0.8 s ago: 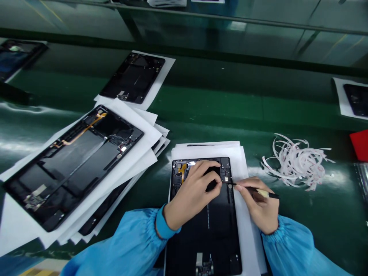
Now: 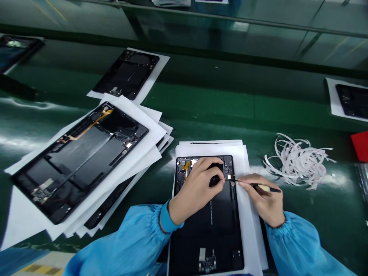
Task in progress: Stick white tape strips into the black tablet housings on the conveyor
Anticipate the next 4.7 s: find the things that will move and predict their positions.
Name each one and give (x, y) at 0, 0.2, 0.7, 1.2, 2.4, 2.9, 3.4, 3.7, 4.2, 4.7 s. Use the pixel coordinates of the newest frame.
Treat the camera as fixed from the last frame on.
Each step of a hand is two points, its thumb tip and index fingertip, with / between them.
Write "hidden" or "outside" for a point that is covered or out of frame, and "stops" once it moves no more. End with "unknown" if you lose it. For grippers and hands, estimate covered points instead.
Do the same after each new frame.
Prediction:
black pick tool with yellow tape wrap: (263, 188) (264, 188) (274, 178) (213, 179) outside (258, 208) (356, 202) (234, 219) (226, 193) (235, 208)
white tape backing strip: (211, 212) (211, 212) (211, 212) (211, 212) (217, 235) (234, 206) hidden hidden hidden hidden
gray flat ribbon cable: hidden hidden hidden hidden hidden hidden hidden (214, 228) (214, 211) (215, 224)
left hand: (221, 179)/(224, 182) (221, 178)/(223, 180) (210, 181)/(216, 176) (205, 251)/(210, 252) (219, 254)/(233, 253) unknown
right hand: (242, 182)/(241, 185) (243, 181)/(243, 184) (255, 177)/(240, 177) (212, 182)/(209, 175) outside/(222, 248) (262, 195)/(250, 196) (328, 194)/(331, 177) (220, 218)/(215, 183) (215, 196)/(212, 193) (218, 205)/(212, 207)

